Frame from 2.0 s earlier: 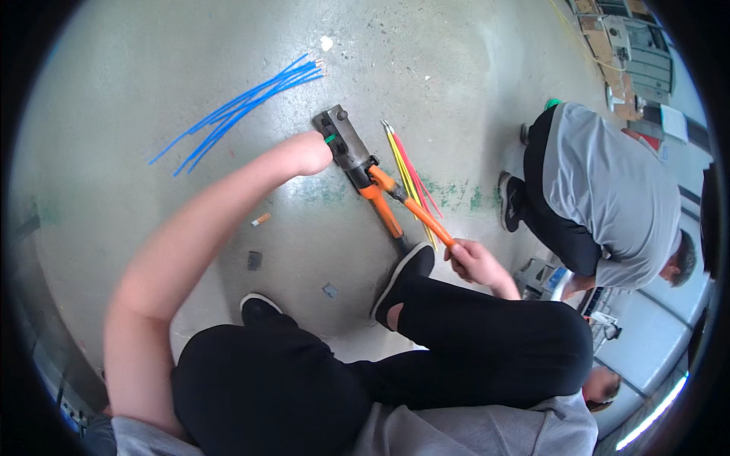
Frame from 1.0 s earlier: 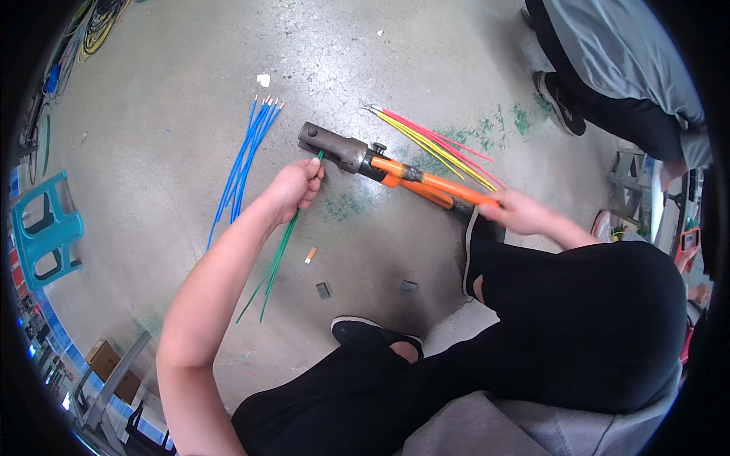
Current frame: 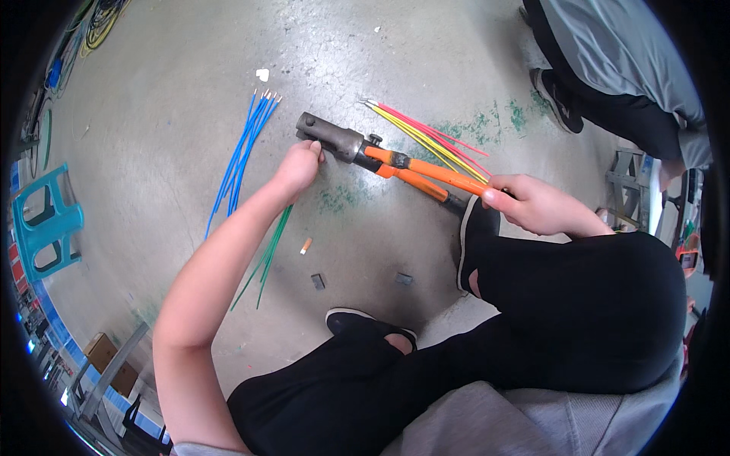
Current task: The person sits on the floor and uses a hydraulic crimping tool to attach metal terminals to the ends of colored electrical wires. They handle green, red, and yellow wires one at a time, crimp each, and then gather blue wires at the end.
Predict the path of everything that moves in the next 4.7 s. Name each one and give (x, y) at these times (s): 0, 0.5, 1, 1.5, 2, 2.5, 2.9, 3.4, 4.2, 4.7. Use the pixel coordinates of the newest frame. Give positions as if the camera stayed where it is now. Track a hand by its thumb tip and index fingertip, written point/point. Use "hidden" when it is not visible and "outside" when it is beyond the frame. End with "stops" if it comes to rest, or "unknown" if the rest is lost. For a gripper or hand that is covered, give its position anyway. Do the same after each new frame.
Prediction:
orange-handled hydraulic crimping tool: (384, 163) (380, 163) (384, 161) (386, 161) (386, 157) (383, 161) (390, 155) (396, 152) stops
bundle of green wires: (279, 228) (277, 228) (280, 224) (287, 235) (277, 233) (286, 226) (285, 223) (285, 225) (285, 222) (289, 213)
left hand: (318, 142)/(321, 158) (316, 140)/(318, 154) (321, 140)/(324, 146) (329, 139)/(329, 145) (321, 135)/(323, 144) (322, 139)/(326, 150) (325, 131)/(329, 146) (323, 130)/(330, 144) (326, 132)/(328, 147) (322, 105)/(329, 138)
right hand: (485, 194)/(493, 209) (467, 202)/(472, 206) (481, 206)/(486, 211) (485, 200)/(496, 209) (481, 204)/(491, 206) (489, 185)/(508, 195) (491, 191)/(504, 201) (483, 198)/(489, 196) (477, 206)/(480, 204) (460, 199)/(475, 209)

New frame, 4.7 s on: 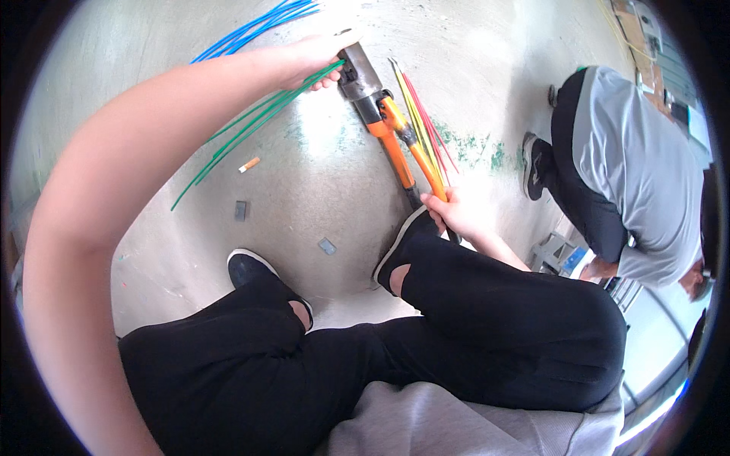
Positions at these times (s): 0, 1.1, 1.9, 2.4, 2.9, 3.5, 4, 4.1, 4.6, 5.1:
bundle of green wires: (253, 122) (267, 130) (258, 137) (262, 133) (262, 134) (262, 148) (368, 183) (401, 168) (409, 163) (401, 142)
left hand: (361, 38)/(341, 70) (333, 84)/(331, 88) (336, 80)/(327, 87) (334, 82)/(320, 91) (316, 96)/(309, 100) (294, 126)/(286, 144) (443, 169)/(438, 187) (460, 174)/(457, 178) (463, 180)/(467, 162) (410, 160)/(414, 150)
right hand: (423, 194)/(430, 210) (479, 217)/(481, 209) (432, 215)/(435, 212) (401, 94)/(402, 119) (398, 93)/(392, 102) (409, 89)/(404, 96) (520, 142)/(486, 126) (533, 155)/(498, 136) (533, 156)/(504, 140) (535, 124)/(514, 113)

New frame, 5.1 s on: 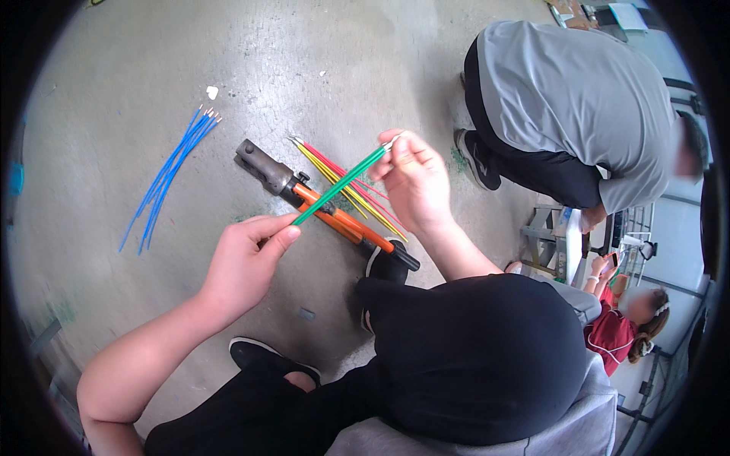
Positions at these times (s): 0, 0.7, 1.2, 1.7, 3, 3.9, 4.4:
bundle of green wires: (310, 211) (342, 62) stops
bundle of red wires: (348, 179) (348, 179) (348, 179) (328, 159) (337, 159) (386, 152) (426, 146)
left hand: (296, 233)/(303, 221) (278, 258)/(275, 266) (282, 235)/(277, 244) (290, 138)/(291, 132) (300, 132)/(301, 132) (325, 105)/(325, 104) (333, 126)/(336, 118)
right hand: (402, 140)/(379, 142) (367, 109)/(365, 111) (334, 164)/(339, 158) (331, 163)/(338, 164) (329, 160)/(332, 157) (358, 138)/(354, 134) (381, 140)/(380, 132)

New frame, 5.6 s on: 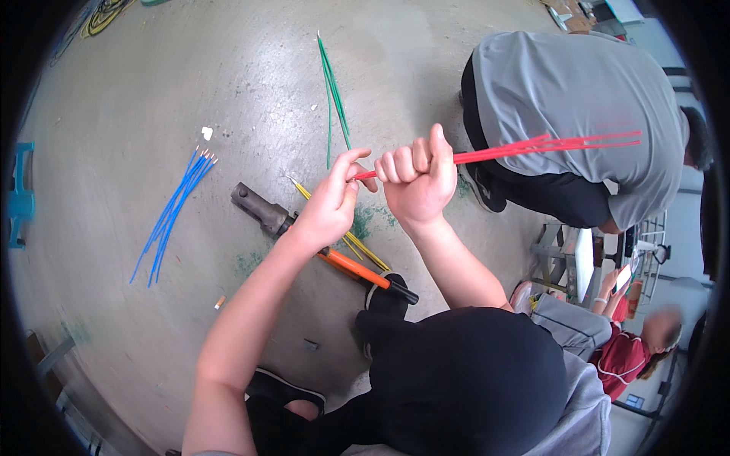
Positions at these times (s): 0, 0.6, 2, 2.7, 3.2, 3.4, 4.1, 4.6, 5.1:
bundle of red wires: (485, 154) (463, 182) (389, 143) (292, 161) (305, 175) (296, 192) (307, 208) (306, 216) (325, 209)
left hand: (357, 183)/(366, 155) (351, 175)/(346, 173) (303, 177)/(308, 167) (260, 156)/(265, 145) (219, 117)/(247, 116) (159, 140)/(217, 140) (205, 167)/(222, 171) (196, 173)/(221, 188) (186, 152)/(249, 132)
right hand: (442, 126)/(429, 173) (391, 149)/(398, 185) (385, 112)/(375, 153) (331, 196)/(291, 233) (322, 202)/(313, 178) (316, 205)/(306, 179) (330, 210)/(339, 209) (329, 223)/(339, 219) (337, 217)/(322, 185)

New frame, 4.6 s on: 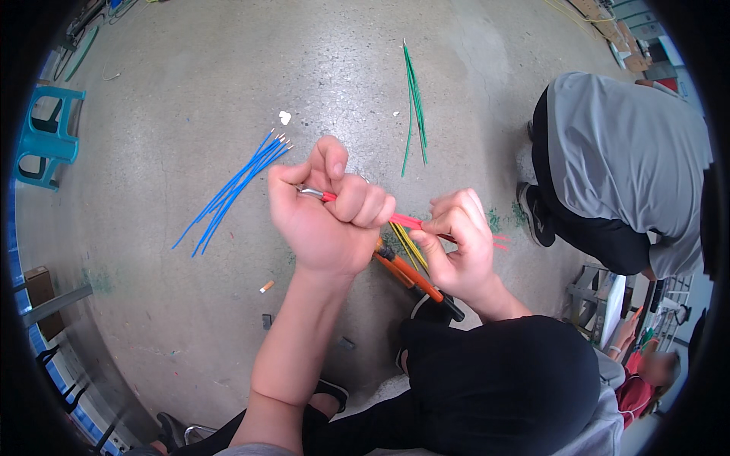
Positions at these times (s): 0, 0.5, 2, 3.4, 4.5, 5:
bundle of red wires: (407, 221) (422, 218) (390, 191) (249, 292) (271, 259) (281, 259)
left hand: (306, 156)/(332, 177) (320, 134)/(383, 131) (370, 118)/(398, 160) (284, 270)/(285, 270) (305, 228)/(306, 220) (315, 225)/(313, 210)
right hand: (418, 232)/(430, 229) (430, 227)/(425, 195) (399, 197)/(380, 229) (339, 248)/(339, 240) (481, 299)/(464, 310) (483, 294)/(465, 307)

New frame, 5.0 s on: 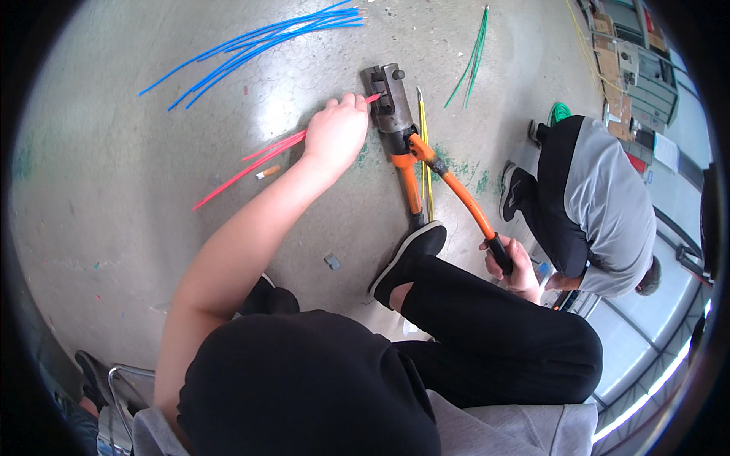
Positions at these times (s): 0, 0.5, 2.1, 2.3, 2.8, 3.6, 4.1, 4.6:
left hand: (353, 115)/(353, 99) (360, 116)/(356, 110) (364, 116)/(361, 108) (364, 116)/(360, 108) (364, 117)/(360, 108) (366, 112)/(360, 110) stops
right hand: (517, 239)/(483, 246) (513, 233)/(480, 247) (474, 243)/(455, 256) (506, 255)/(478, 260) (489, 264)/(467, 267) (502, 268)/(479, 267) (463, 268)/(453, 269) (450, 258)/(441, 258)

